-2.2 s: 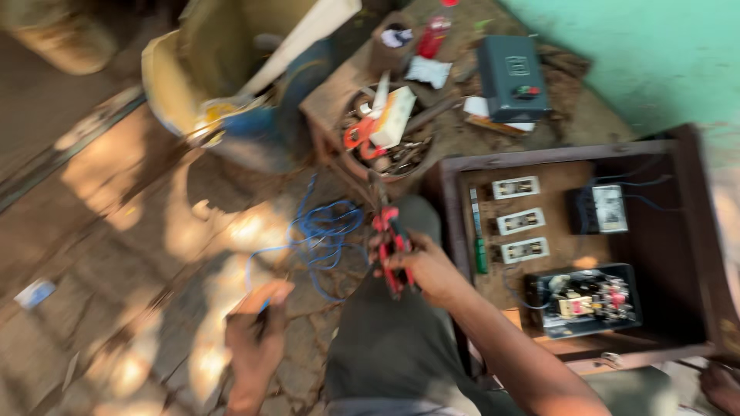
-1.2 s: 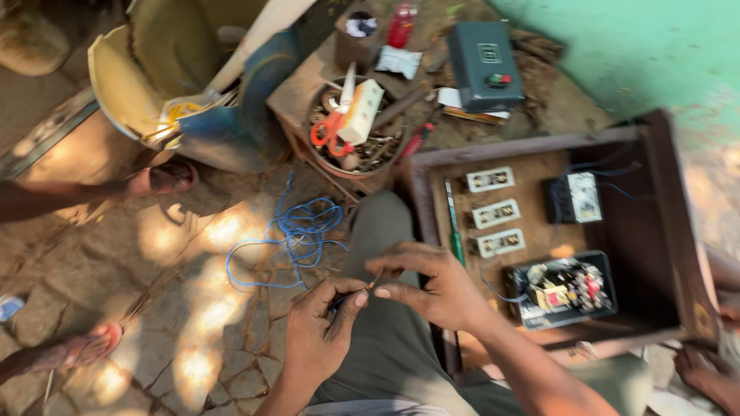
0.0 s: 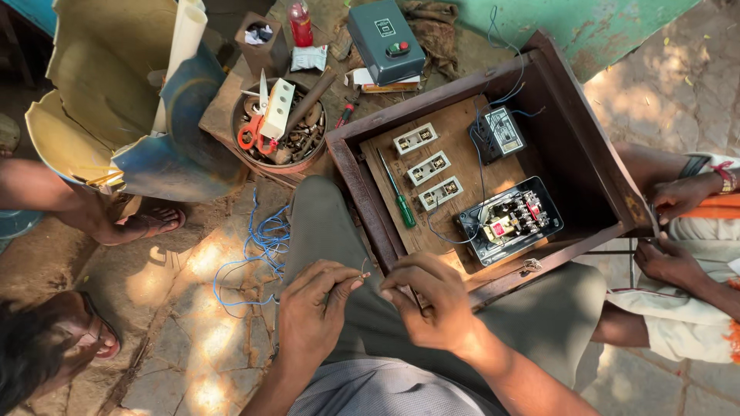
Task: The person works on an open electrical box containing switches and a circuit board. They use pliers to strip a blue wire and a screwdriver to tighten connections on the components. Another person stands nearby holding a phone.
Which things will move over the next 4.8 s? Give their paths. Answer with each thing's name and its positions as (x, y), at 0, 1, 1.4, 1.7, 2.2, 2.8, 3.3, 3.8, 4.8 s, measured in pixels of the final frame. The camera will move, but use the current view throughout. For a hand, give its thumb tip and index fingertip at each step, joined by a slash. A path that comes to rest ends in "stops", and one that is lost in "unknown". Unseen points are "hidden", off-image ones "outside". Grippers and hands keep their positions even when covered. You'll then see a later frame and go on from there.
long blue wire: (260, 248) (277, 245) (280, 242) (286, 246) (289, 247) (297, 246) (313, 279) (318, 233) (316, 258)
thin dark blue wire: (439, 235) (439, 235) (439, 235) (439, 235) (439, 235) (439, 235) (439, 235) (433, 235) (376, 156)
left hand: (359, 279)/(356, 273) (383, 294)/(383, 286) (380, 293)/(385, 284) (388, 300)/(389, 291) (387, 301)/(391, 292) (399, 297)/(402, 291) (421, 302)/(423, 294) (381, 254)/(386, 249) (431, 240)/(424, 240)
right hand: (389, 291)/(388, 281) (405, 302)/(405, 287) (407, 312)/(410, 288) (409, 298)/(401, 313) (411, 304)/(417, 294) (411, 309)/(414, 311) (426, 302)/(423, 323) (453, 247)/(454, 242) (466, 223)/(462, 210)

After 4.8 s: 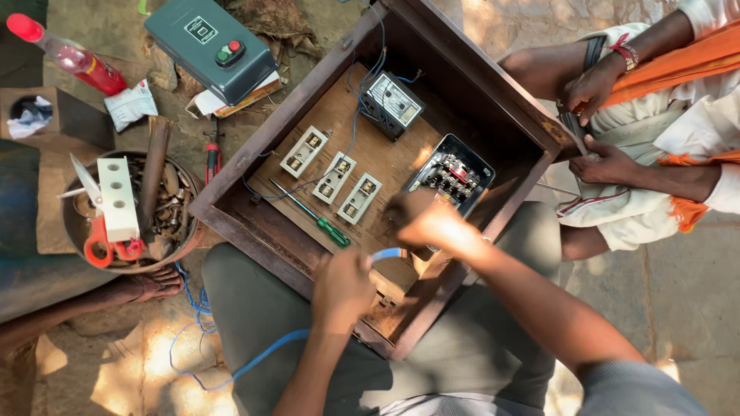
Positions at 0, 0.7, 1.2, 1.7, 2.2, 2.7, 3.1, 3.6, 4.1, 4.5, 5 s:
long blue wire: (249, 365) (261, 335) (271, 335) (282, 324) (291, 316) (282, 307) (291, 314) (412, 183) (378, 258) (413, 174) (412, 176)
left hand: (368, 269)/(362, 270) (370, 239)/(369, 251) (387, 235)/(392, 243) (391, 259)/(371, 256) (381, 248)/(373, 257) (392, 244)/(382, 243) (387, 217)/(383, 204) (412, 197)/(415, 165) (410, 182)/(411, 166) (416, 176)/(408, 174) (410, 179)/(397, 190)
right hand: (398, 225)/(388, 211) (417, 222)/(409, 202) (406, 217)/(412, 204) (404, 204)/(411, 203) (432, 172)/(433, 168) (470, 125)/(474, 125) (461, 153)/(472, 150) (469, 155)/(460, 148) (483, 161)/(462, 152) (474, 163)/(482, 172) (482, 163)/(490, 165)

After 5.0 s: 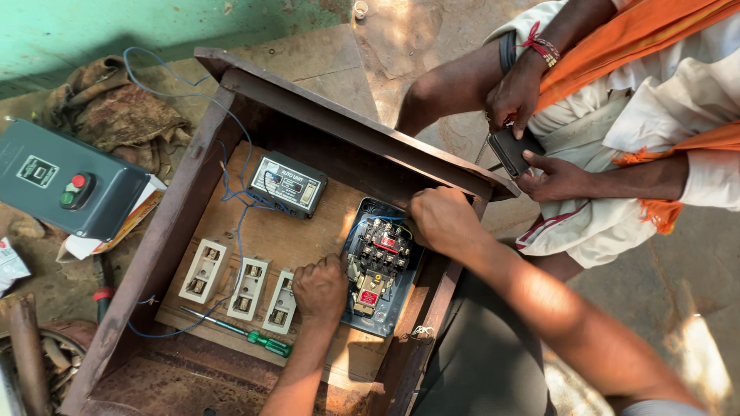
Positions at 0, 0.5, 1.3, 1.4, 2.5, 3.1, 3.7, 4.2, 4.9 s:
long blue wire: (350, 237) (341, 358) (328, 357) (323, 356) (328, 351) outside stops
left hand: (342, 251)/(333, 266) (356, 238)/(360, 209) (361, 206)/(360, 212) (363, 202)/(361, 210) (365, 198)/(363, 207) (332, 261)/(331, 249) outside outside outside
right hand: (412, 220)/(422, 219) (400, 188)/(402, 181) (411, 227)/(413, 218) (419, 223)/(419, 221) (403, 229)/(399, 220) (475, 283)/(471, 260) outside/(538, 409) outside outside

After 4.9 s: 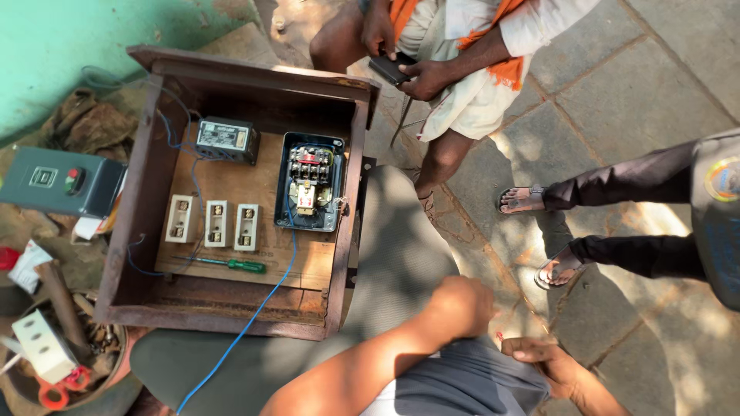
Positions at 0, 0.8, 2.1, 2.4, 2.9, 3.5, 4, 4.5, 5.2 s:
left hand: (497, 315)/(481, 306) (499, 392)/(500, 365) (471, 372)/(484, 365) (493, 378)/(498, 362) (474, 282)/(453, 276) (465, 251)/(442, 258) (460, 239)/(447, 256) (454, 237)/(448, 249) (450, 283)/(444, 274)
right hand: (517, 349)/(512, 358) (491, 365)/(479, 356) (483, 308)/(473, 299) (477, 301)/(466, 293) (456, 311)/(454, 288) (460, 281)/(462, 256) (490, 287)/(471, 248) (476, 304)/(460, 270) (507, 323)/(497, 309)

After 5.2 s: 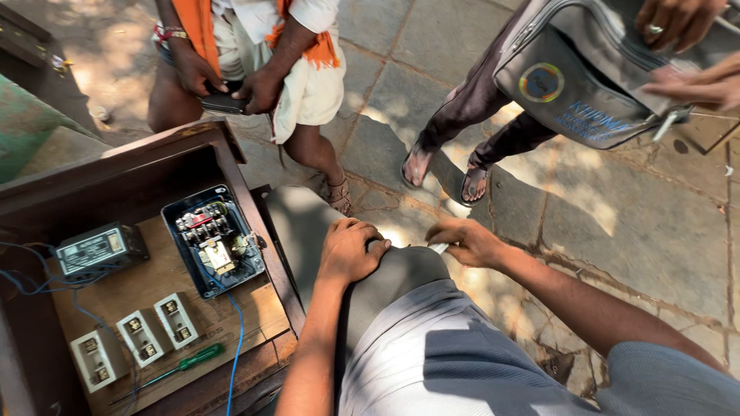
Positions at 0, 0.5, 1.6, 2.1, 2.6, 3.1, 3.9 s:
folded banknote: (439, 247) (393, 235) (325, 205) (383, 221) (434, 243) (458, 249) hidden
folded banknote: hidden (403, 225) (409, 178) (635, 11) hidden hidden hidden
left hand: (385, 246)/(378, 242) (384, 233)/(380, 227) (309, 214)/(321, 209) (369, 221)/(370, 218) (441, 253)/(434, 236) (457, 257)/(444, 251) (444, 263)/(431, 241)
right hand: (449, 248)/(435, 243) (404, 231)/(398, 221) (430, 183)/(421, 174) (465, 110)/(451, 106) (459, 246)/(446, 234) (448, 252)/(441, 250) (413, 271)/(401, 250)

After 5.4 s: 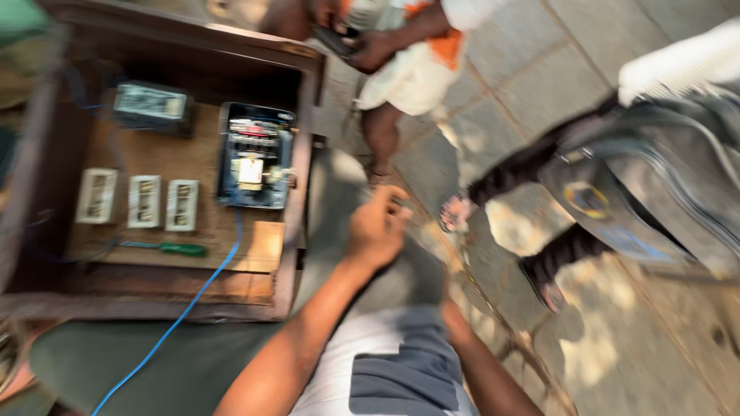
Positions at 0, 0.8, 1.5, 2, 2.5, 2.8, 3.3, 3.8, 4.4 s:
open brown electrical box: (156, 173) (156, 173) (156, 173) (156, 173) (156, 173) (156, 173) (185, 177) (190, 154) (170, 173)
green-handled screwdriver: (157, 246) (157, 246) (157, 246) (157, 246) (157, 246) (157, 246) (157, 246) (157, 246) (89, 215)
left hand: (408, 208)/(401, 196) (441, 223)/(418, 229) (425, 233)/(425, 224) (421, 234)/(419, 232) (418, 247)/(415, 234) (355, 223)/(323, 198) (116, 258)/(60, 324) (45, 244)/outside (135, 228)/(92, 222)
right hand: (413, 281)/(406, 265) (428, 301)/(422, 285) (430, 271)/(427, 258) (437, 279)/(434, 263) (463, 282)/(464, 275) (470, 236)/(472, 228) (274, 54)/(290, 14) (330, 68)/(336, 65) (313, 109)/(330, 113)

